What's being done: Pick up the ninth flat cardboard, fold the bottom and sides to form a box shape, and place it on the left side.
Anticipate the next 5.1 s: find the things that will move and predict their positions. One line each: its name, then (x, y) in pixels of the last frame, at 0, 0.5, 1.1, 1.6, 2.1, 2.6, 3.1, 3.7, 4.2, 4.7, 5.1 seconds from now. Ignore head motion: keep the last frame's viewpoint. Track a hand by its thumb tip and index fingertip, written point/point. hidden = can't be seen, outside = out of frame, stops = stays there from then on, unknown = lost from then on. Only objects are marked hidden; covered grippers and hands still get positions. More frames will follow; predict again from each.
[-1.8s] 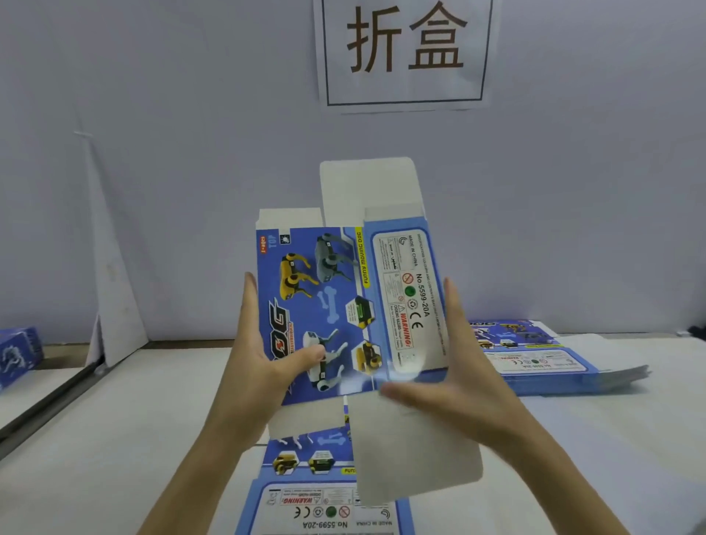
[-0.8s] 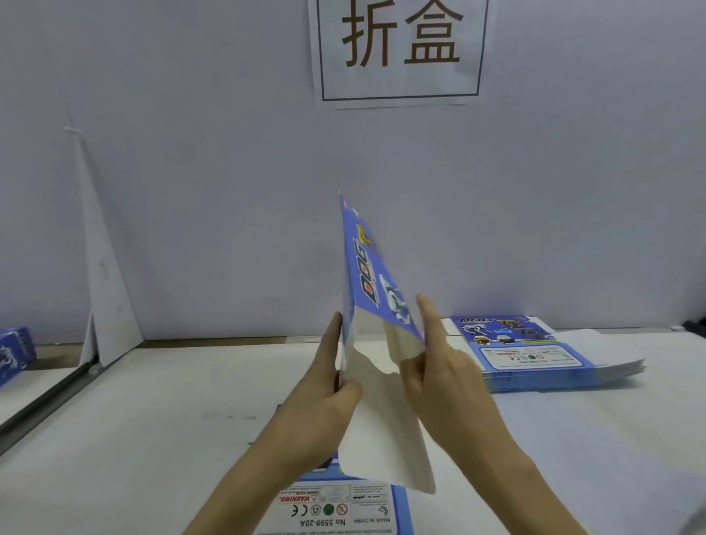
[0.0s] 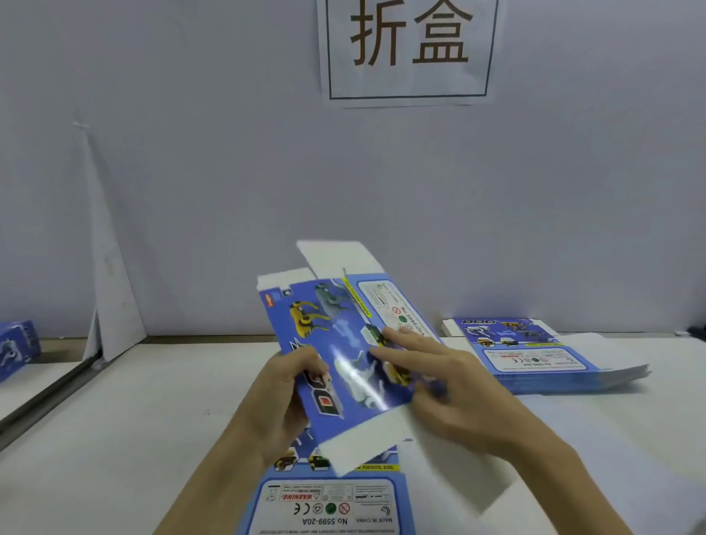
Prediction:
blue robot-dog toy carton: (359, 347) (355, 337) (359, 340) (371, 325) (356, 295) (360, 352) (362, 350) (375, 315) (377, 345) (394, 334) (380, 349)
left hand: (328, 367)/(307, 369) (315, 336)/(313, 321) (377, 390)/(379, 357) (353, 374)/(377, 336) (328, 346)/(327, 326) (328, 342)/(310, 325) (313, 340)/(309, 325) (357, 401)/(328, 298) (360, 414)/(349, 310) (322, 298)/(331, 296) (359, 348)/(354, 330)
right hand: (413, 388)/(364, 348) (373, 410)/(420, 294) (396, 368)/(386, 315) (429, 346)/(404, 303) (454, 328)/(444, 266) (410, 346)/(410, 347) (414, 338)/(413, 337) (498, 285)/(411, 288) (429, 336)/(406, 340) (456, 349)/(452, 382) (433, 342)/(438, 378)

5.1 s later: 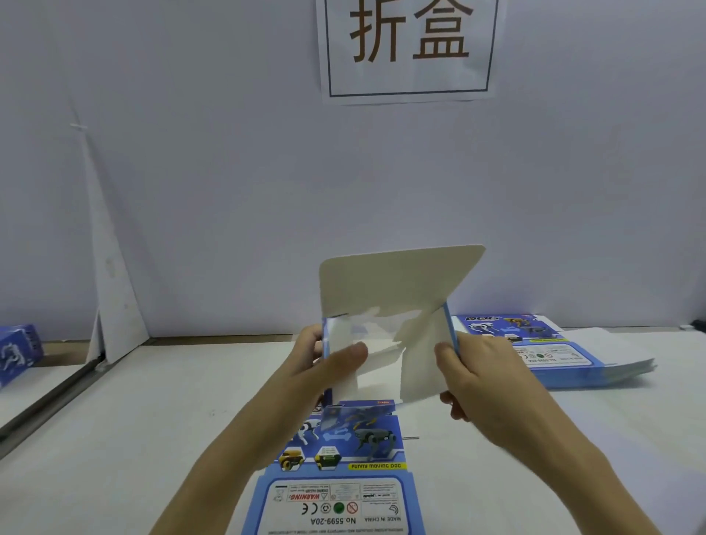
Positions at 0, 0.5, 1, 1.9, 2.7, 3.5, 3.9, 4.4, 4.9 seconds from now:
blue robot-dog toy carton: (386, 347) (386, 354) (354, 326) (348, 329) (327, 350) (324, 352) (324, 356) (334, 354) (298, 379)
left hand: (365, 347)/(360, 329) (325, 335)/(336, 356) (406, 391)/(348, 278) (377, 401)/(316, 254) (374, 415)/(346, 286) (378, 406)/(352, 287) (395, 411)/(363, 290) (400, 411)/(361, 283) (387, 439)/(385, 306)
right hand: (439, 339)/(445, 376) (429, 355)/(437, 334) (419, 340)/(417, 387) (480, 289)/(460, 286) (454, 302)/(447, 268) (461, 300)/(424, 300) (410, 322)/(402, 275) (372, 384)/(390, 276) (331, 408)/(333, 335)

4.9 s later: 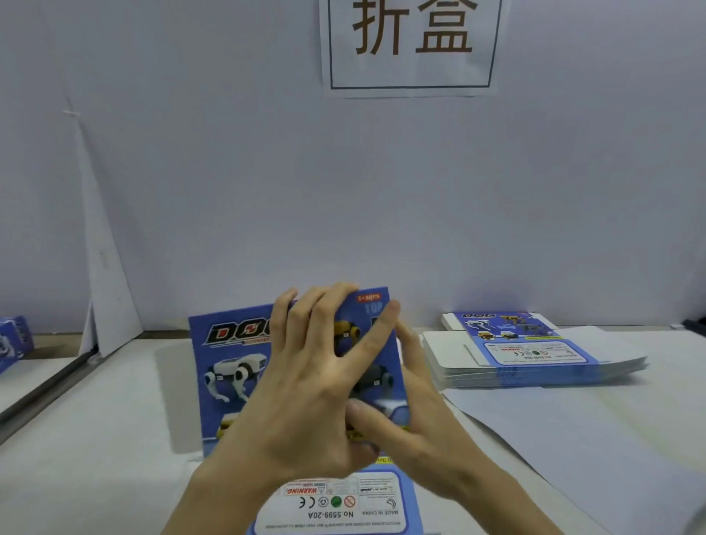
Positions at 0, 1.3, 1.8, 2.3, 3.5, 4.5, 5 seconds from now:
blue robot-dog toy carton: (300, 373) (339, 349) (333, 351) (328, 353) (303, 340) (335, 313) (382, 400)
left hand: (388, 433)/(388, 300) (406, 417)/(342, 255) unknown
right hand: (333, 402)/(338, 328) (471, 296)/(440, 268) unknown

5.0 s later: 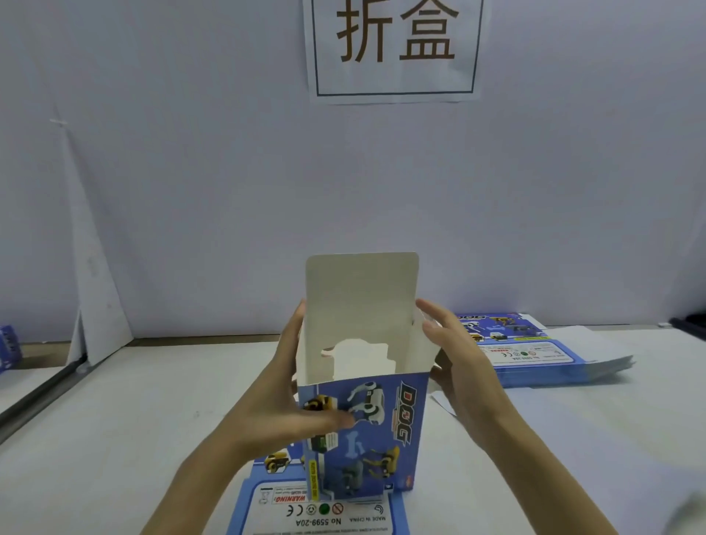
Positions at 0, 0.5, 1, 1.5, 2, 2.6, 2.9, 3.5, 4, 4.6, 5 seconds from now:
blue robot-dog toy carton: (364, 403) (358, 401) (357, 402) (344, 396) (340, 400) (343, 406) (339, 408) (327, 417) (348, 404) (336, 406) (327, 390)
left hand: (353, 420)/(318, 298) (358, 403)/(294, 288) (284, 366)/(288, 327) (279, 367)/(281, 333) (389, 421)/(295, 321) (382, 418)/(303, 329) (377, 423)/(297, 345) (375, 429)/(301, 351) (323, 428)/(269, 366) (339, 434)/(314, 392) (316, 415)/(315, 406)
right hand: (407, 334)/(404, 302) (436, 337)/(425, 301) (441, 348)/(410, 325) (397, 365)/(386, 328) (401, 296)/(427, 263) (392, 286)/(399, 289) (384, 371)/(377, 374) (351, 241)/(349, 263) (419, 257)/(424, 234) (349, 433)/(369, 379) (348, 434)/(380, 369)

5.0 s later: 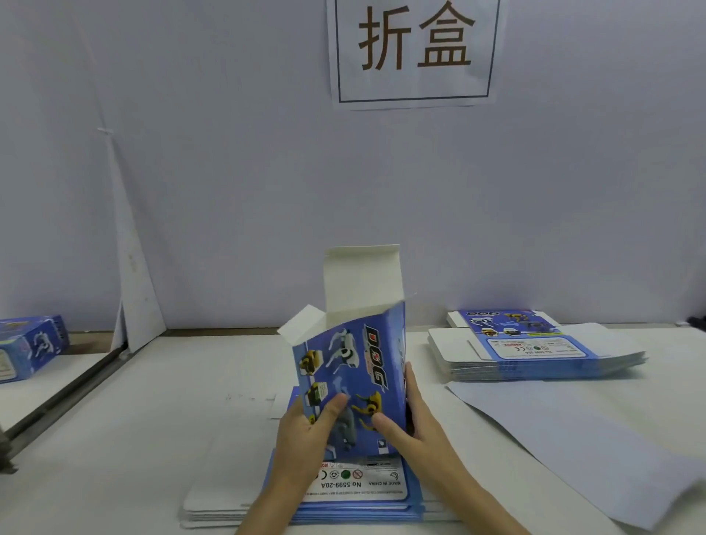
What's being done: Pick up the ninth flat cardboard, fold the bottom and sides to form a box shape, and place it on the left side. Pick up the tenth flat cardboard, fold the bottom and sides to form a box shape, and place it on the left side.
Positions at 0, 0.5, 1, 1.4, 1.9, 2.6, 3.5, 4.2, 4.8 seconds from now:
blue robot-dog toy carton: (353, 373) (338, 238) (336, 241) (149, 261) (14, 319) stops
blue robot-dog toy carton: (347, 472) (347, 472) (347, 472) (347, 472) (335, 441) (331, 393) (386, 244) (383, 233) (360, 232)
left hand: (341, 397)/(340, 390) (322, 281)/(329, 302) (317, 319)/(307, 262) (138, 260)/(157, 267) (378, 501)/(390, 431) (346, 398)/(359, 386) (378, 314)/(328, 264) (338, 332)/(331, 285) (388, 348)/(388, 357)
right hand: (370, 414)/(399, 358) (393, 278)/(410, 231) (403, 281)/(382, 275) (356, 335)/(346, 301) (354, 382)/(347, 370) (408, 321)/(398, 309) (409, 297)/(420, 268) (393, 335)/(407, 275) (368, 330)/(391, 283)

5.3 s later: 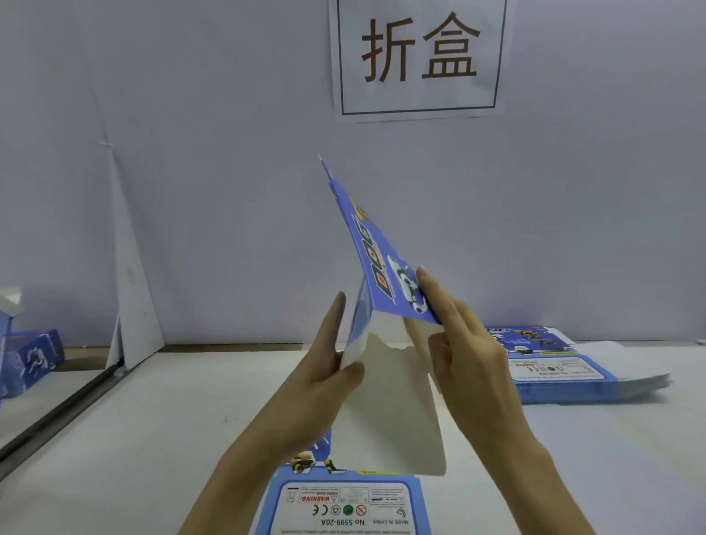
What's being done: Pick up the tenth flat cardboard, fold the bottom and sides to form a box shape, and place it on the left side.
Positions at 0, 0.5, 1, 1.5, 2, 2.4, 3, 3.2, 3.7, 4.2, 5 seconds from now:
blue robot-dog toy carton: (386, 303) (380, 299) (383, 304) (346, 314) (328, 297) (368, 317) (374, 342) (376, 343) (377, 335) (392, 313) (380, 359)
left hand: (366, 358)/(350, 292) (372, 376)/(368, 290) (400, 406)/(370, 312) (365, 363)/(362, 309) (322, 363)/(317, 312) (341, 360)/(320, 310) (318, 335)/(313, 321) (320, 336)/(313, 320) (346, 343)/(313, 299) (369, 393)/(334, 300) (375, 406)/(368, 303)
right hand: (430, 323)/(428, 266) (380, 355)/(392, 281) (399, 334)/(426, 271) (353, 365)/(350, 314) (393, 383)/(387, 282) (409, 323)/(412, 330) (417, 328)/(416, 341) (421, 337)/(424, 345) (417, 330)/(414, 335) (480, 299)/(418, 300) (443, 323)/(429, 330)

